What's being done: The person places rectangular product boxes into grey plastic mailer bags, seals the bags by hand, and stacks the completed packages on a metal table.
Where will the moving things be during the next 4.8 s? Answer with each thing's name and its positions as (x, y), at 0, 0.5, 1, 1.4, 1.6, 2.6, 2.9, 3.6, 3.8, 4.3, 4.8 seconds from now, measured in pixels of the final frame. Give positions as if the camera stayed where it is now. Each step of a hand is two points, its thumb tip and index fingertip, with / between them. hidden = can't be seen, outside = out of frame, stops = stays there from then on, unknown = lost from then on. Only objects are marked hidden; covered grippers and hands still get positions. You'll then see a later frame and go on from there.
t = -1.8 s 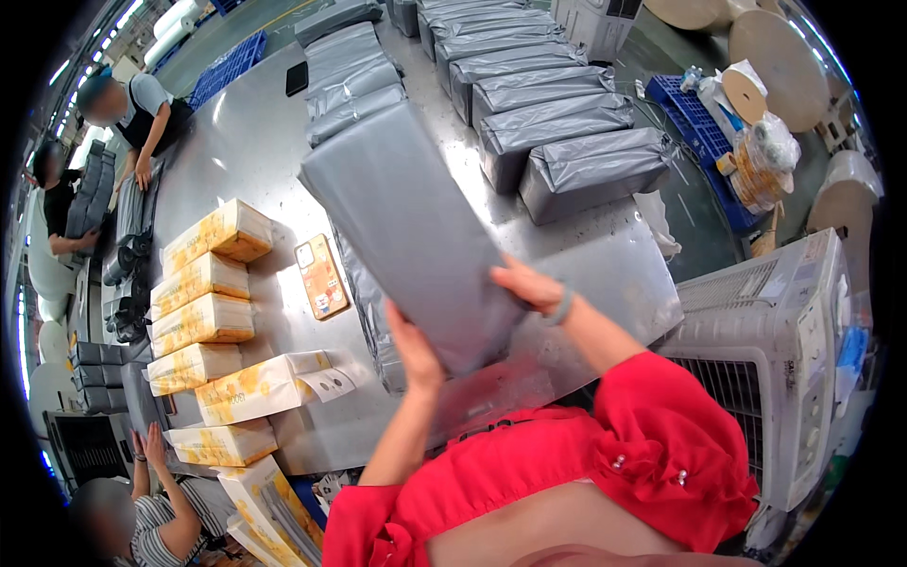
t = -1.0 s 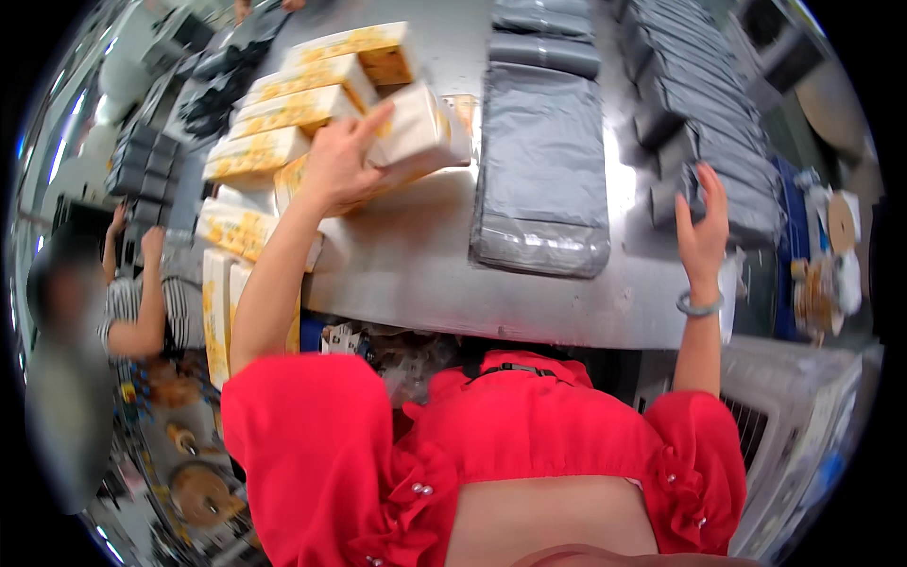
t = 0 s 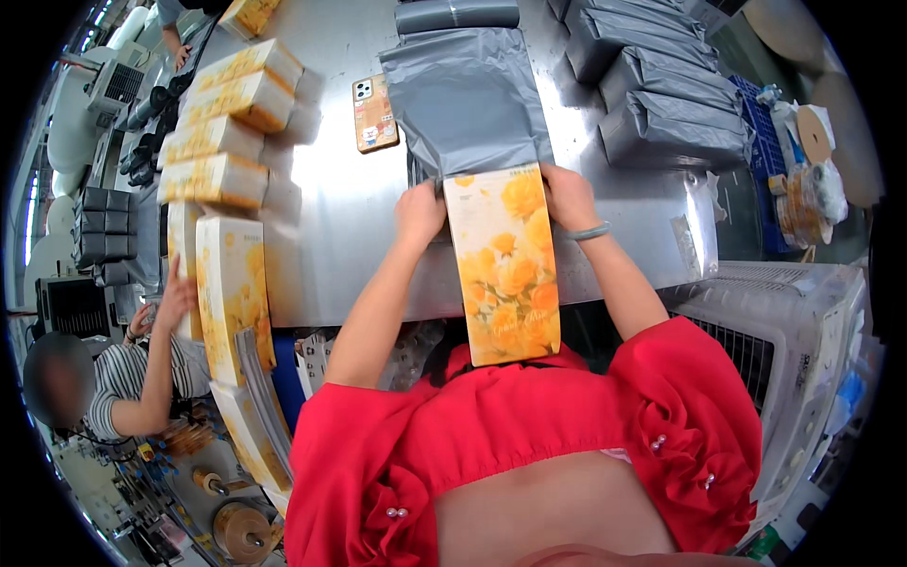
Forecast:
grey plastic mailer bag: (465, 106) (486, 147) (472, 169) (476, 144) (476, 130) (692, 179) (714, 192) stops
grey plastic mailer bag: hidden hidden hidden hidden hidden (470, 133) (470, 133) (481, 116) (475, 113) (475, 146) (469, 161)
yellow floral tissue box: (234, 295) (234, 295) (234, 295) (234, 295) (234, 295) (256, 203) (343, 168) (497, 275) (493, 266) hidden hidden
left hand: (441, 205)/(434, 202) (464, 276)/(447, 281) (456, 365)/(453, 359) (436, 277)/(448, 266) (434, 225)/(426, 231) (286, 188)/(241, 166) (317, 186)/(302, 162) (440, 183)/(437, 178) (440, 192)/(436, 189) (437, 270)/(421, 279) (518, 296)/(515, 289)
right hand: (541, 192)/(543, 189) (559, 254)/(564, 259) (570, 275)/(554, 261) (573, 248)/(552, 239) (567, 192)/(571, 199) (742, 209)/(738, 161) (630, 135)/(631, 97) (546, 186)/(551, 178) (540, 181)/(544, 180) (551, 253)/(559, 253) (552, 277)/(543, 277)

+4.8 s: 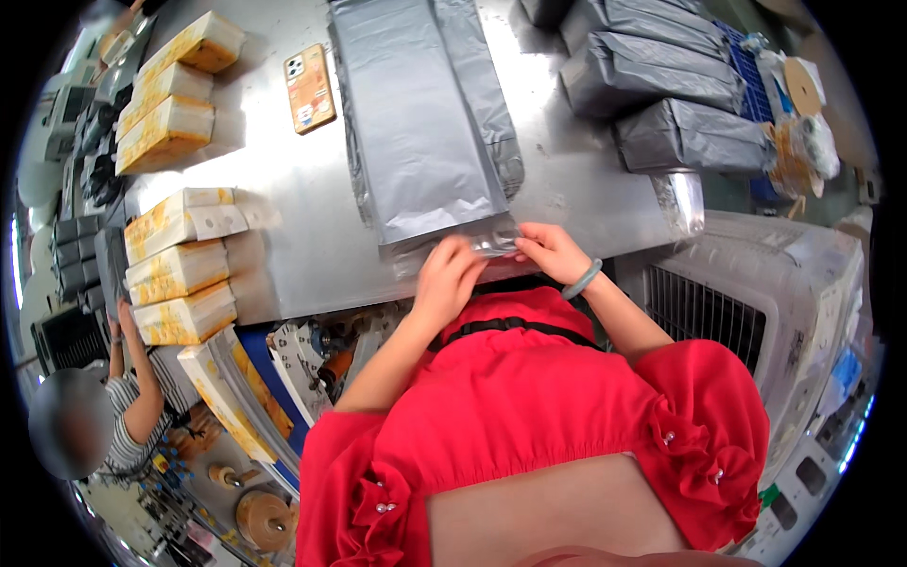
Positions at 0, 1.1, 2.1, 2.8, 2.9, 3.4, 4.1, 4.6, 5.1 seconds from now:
grey plastic mailer bag: (692, 137) (692, 137) (692, 137) (775, 111) outside outside stops
grey plastic mailer bag: (418, 120) (412, 100) outside outside stops
yellow floral tissue box: (234, 397) (234, 397) (234, 397) (234, 397) (234, 397) (156, 326) (119, 242) (138, 130) (214, 40)
left hand: (481, 265)/(476, 258) (374, 251)/(381, 243) (382, 11)/outside outside outside (223, 342)/(186, 344) (172, 249)/(144, 223) (172, 119)/(156, 105) (208, 30)/(219, 25)
right hand: (517, 241)/(508, 241) (526, 208)/(505, 207) (640, 117)/(673, 90) (834, 169)/(830, 157) (807, 52)/(801, 42) outside (690, 126)/(681, 114) (676, 129)/(672, 122) (593, 65)/(586, 57)

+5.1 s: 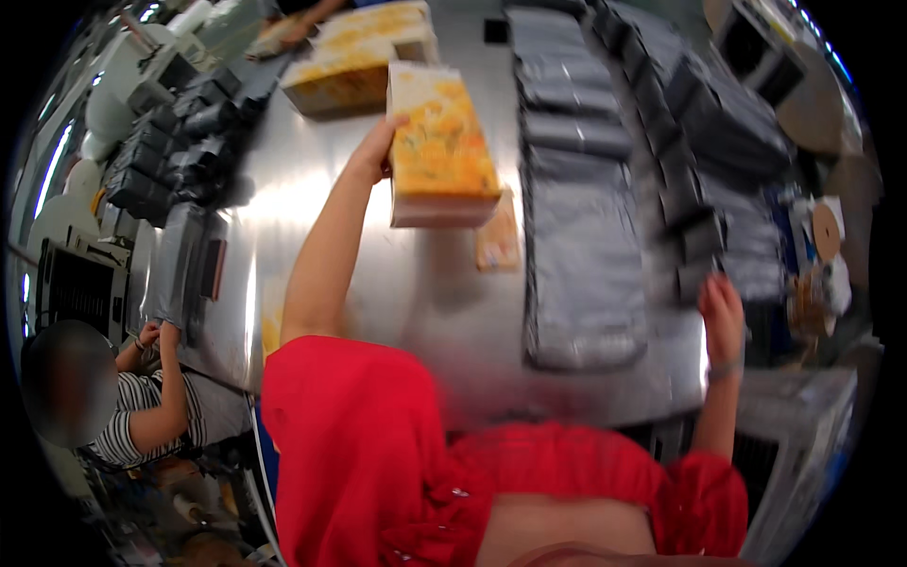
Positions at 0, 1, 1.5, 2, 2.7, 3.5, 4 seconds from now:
grey plastic mailer bag: (581, 262) (588, 279) (581, 322) (591, 292) (603, 282) (666, 177) (750, 167)
yellow floral tissue box: (439, 145) (597, 410) hidden hidden hidden hidden hidden
left hand: (409, 117)/(411, 115) (559, 334)/(559, 331) (530, 415)/(519, 414) (629, 399)/(625, 393) (546, 380)/(553, 378) (628, 264)/(604, 215) (678, 159)/(665, 108)
right hand: (713, 284)/(709, 275) (639, 326)/(643, 321) (622, 407)/(626, 408) (636, 395)/(630, 393) (648, 366)/(640, 360) (666, 272)/(673, 233) (662, 295)/(659, 282)

